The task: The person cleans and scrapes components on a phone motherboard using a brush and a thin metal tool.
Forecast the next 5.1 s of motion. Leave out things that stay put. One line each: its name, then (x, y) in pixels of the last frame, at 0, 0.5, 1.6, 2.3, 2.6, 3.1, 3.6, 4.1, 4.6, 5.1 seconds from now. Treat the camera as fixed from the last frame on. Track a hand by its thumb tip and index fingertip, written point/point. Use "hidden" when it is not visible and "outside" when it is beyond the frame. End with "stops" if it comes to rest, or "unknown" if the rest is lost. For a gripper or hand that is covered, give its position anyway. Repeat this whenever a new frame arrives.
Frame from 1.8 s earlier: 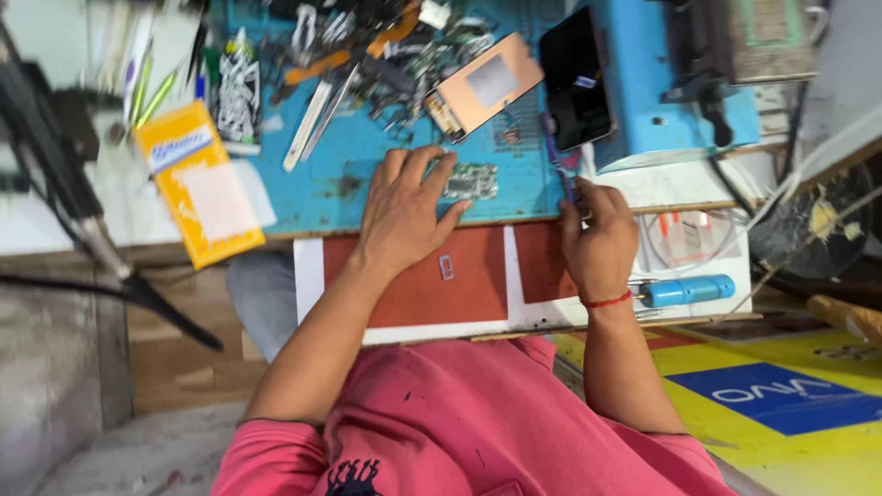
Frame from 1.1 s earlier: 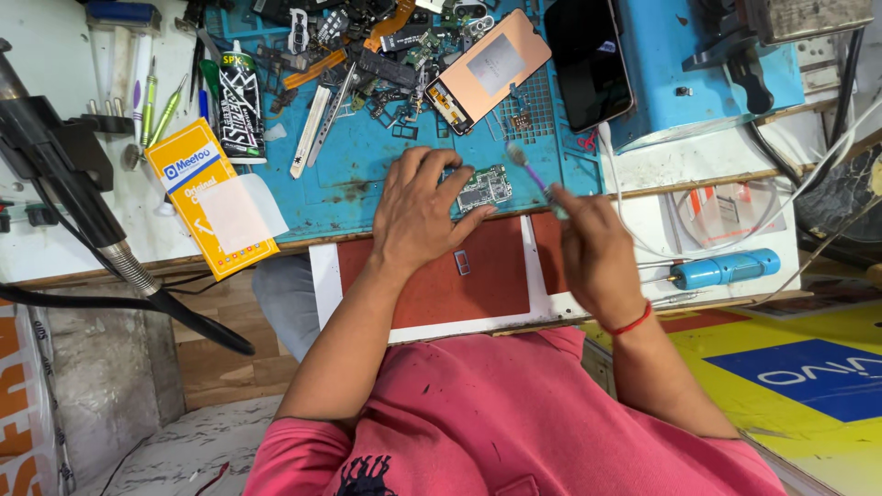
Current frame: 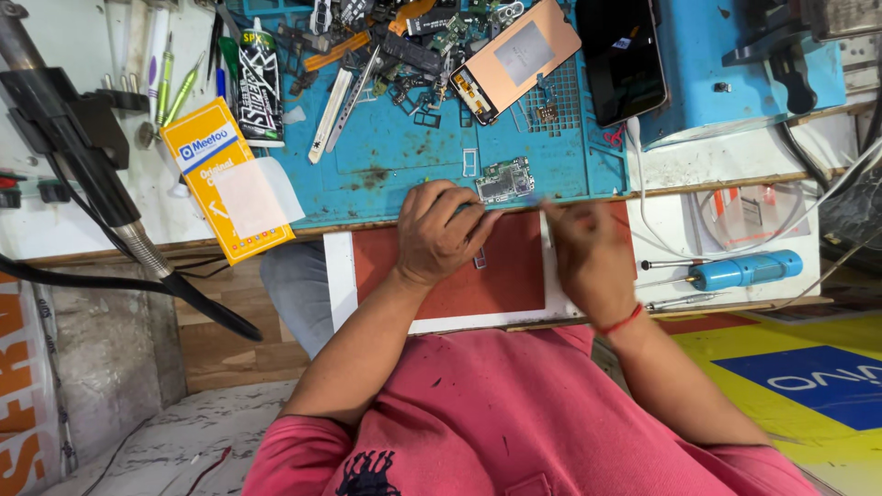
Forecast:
purple toothbrush: (546, 204) (536, 203) (561, 211) (573, 209) (539, 206) (543, 193) (554, 197) (535, 213) (531, 216) (546, 205)
green phone motherboard: (503, 182) (499, 186) (515, 204) (502, 193) (507, 192) stops
left hand: (496, 212)/(480, 209) (492, 215)/(478, 212) (491, 217)/(525, 183) (487, 234)/(495, 204) (512, 219)/(495, 188) (510, 216)/(489, 187) stops
right hand: (559, 227)/(536, 194) (563, 236)/(542, 200) (579, 243)/(571, 214) (582, 237)/(580, 208) (568, 252)/(552, 212) (566, 228)/(553, 194) (588, 233)/(564, 196) (562, 253)/(537, 219) (561, 249)/(539, 219) (583, 249)/(558, 212)

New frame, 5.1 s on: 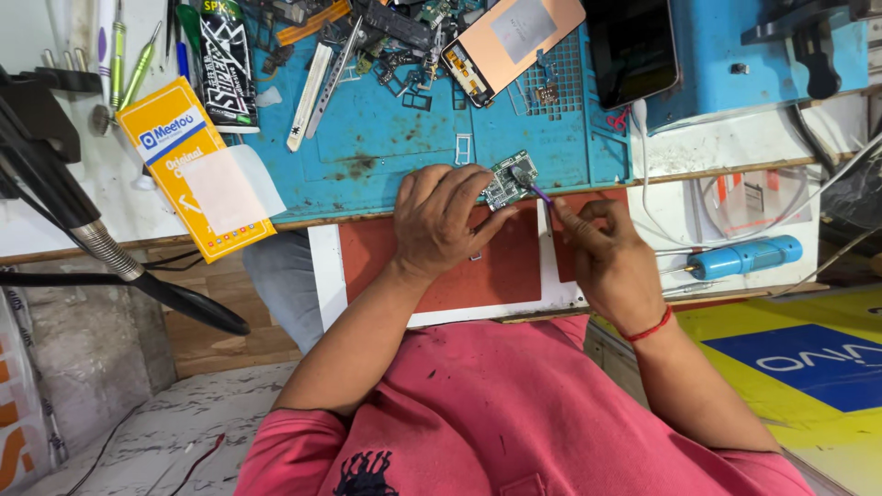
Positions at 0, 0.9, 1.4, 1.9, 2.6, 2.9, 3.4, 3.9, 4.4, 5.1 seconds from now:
purple toothbrush: (544, 197) (544, 190) (540, 203) (523, 215) (527, 211) (527, 210) (527, 204) (544, 186) (532, 197) (545, 170)
right hand: (584, 242)/(557, 204) (569, 235)/(554, 192) (566, 244)/(547, 203) (558, 251)/(532, 221) (558, 248)/(535, 218) (562, 249)/(538, 214) (556, 243)/(538, 210) (575, 223)/(553, 188) (562, 239)/(541, 203) (581, 198)/(560, 172)

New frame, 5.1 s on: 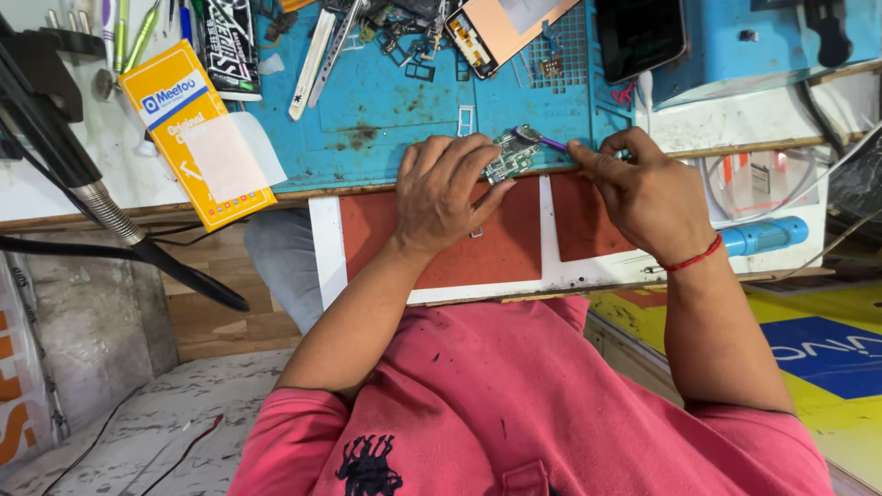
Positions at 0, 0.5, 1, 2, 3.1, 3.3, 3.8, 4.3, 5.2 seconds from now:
purple toothbrush: (557, 145) (549, 158) (548, 165) (542, 148) (549, 155) (518, 166) (542, 158) (538, 161) (527, 168)
left hand: (509, 181)/(493, 149) (504, 194)/(501, 137) (504, 182)/(503, 134) (499, 182)/(487, 140) (510, 176)/(483, 140) (505, 173)/(479, 137) (505, 178)/(478, 141) stops
right hand: (593, 174)/(572, 146) (582, 174)/(561, 152) (580, 187)/(574, 159) (574, 176)/(551, 146) (580, 187)/(558, 151) (557, 198)/(521, 165) (569, 188)/(552, 158) (567, 186)/(547, 159) (566, 197)/(534, 167)

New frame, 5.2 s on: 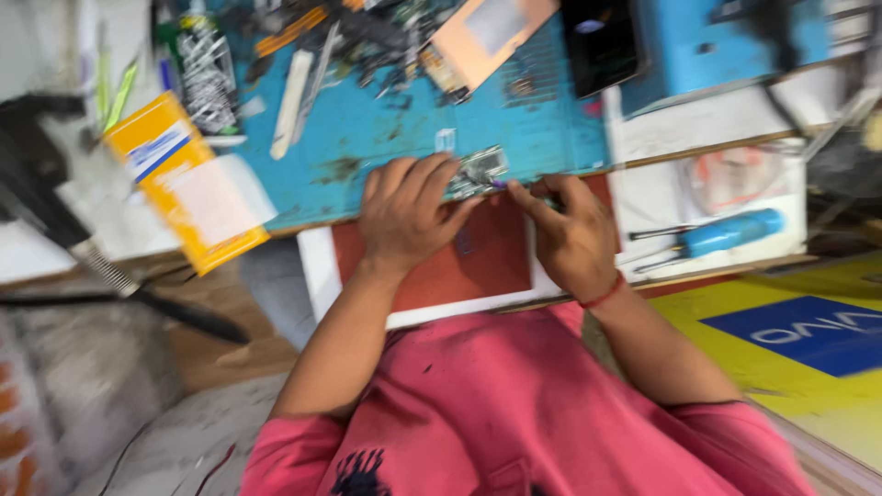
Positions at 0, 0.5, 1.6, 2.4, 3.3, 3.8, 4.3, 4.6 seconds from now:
purple toothbrush: (503, 185) (490, 202) (518, 176) (539, 168) (512, 176) (537, 171) (518, 162) (517, 187)
right hand: (543, 210)/(509, 183) (533, 232)/(501, 201) (547, 204)/(524, 177) (570, 196)/(548, 170) (537, 199)/(512, 175) (567, 202)/(546, 171) (546, 197)/(527, 167) (548, 211)/(520, 187)

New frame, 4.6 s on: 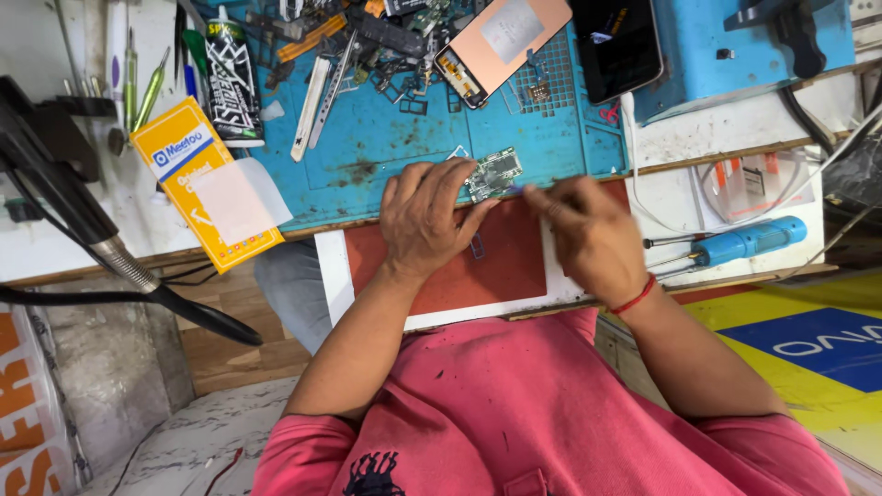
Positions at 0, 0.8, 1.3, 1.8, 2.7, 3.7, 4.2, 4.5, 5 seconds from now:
purple toothbrush: (522, 190) (511, 177) (516, 178) (511, 175) (531, 168) (528, 194) (505, 163) (518, 184) (507, 186)
right hand: (554, 214)/(525, 190) (554, 189)/(516, 176) (563, 197)/(525, 180) (553, 192)/(521, 176) (554, 198)/(539, 167) (539, 226)/(531, 193) (522, 204)/(511, 173) (554, 212)/(527, 181) (544, 208)/(511, 182)

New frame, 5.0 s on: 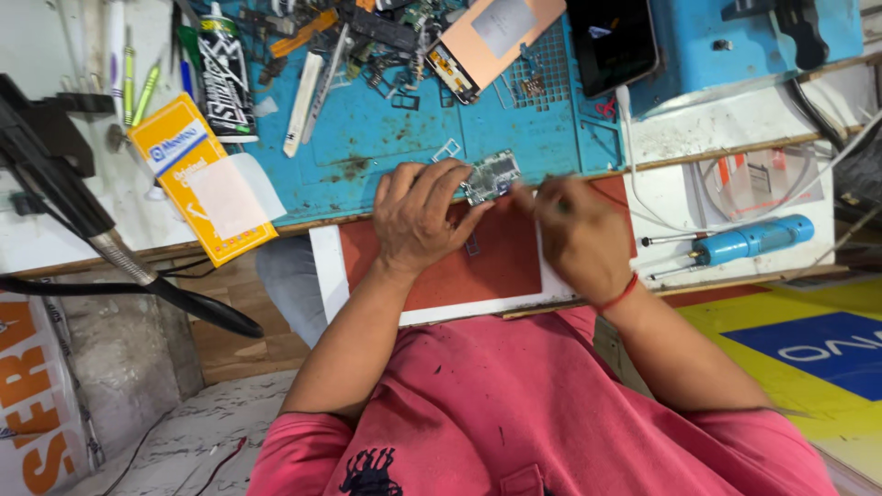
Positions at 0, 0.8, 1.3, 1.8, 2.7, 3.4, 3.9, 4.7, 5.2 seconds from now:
purple toothbrush: (510, 189) (509, 202) (503, 197) (497, 195) (506, 195) (529, 156) (522, 164) (512, 192) (561, 167)
right hand: (547, 211)/(513, 184) (544, 224)/(515, 199) (547, 215)/(505, 193) (540, 220)/(499, 192) (545, 218)/(507, 193) (562, 179)/(538, 154) (552, 195)/(530, 166) (546, 213)/(512, 190) (583, 193)/(566, 163)

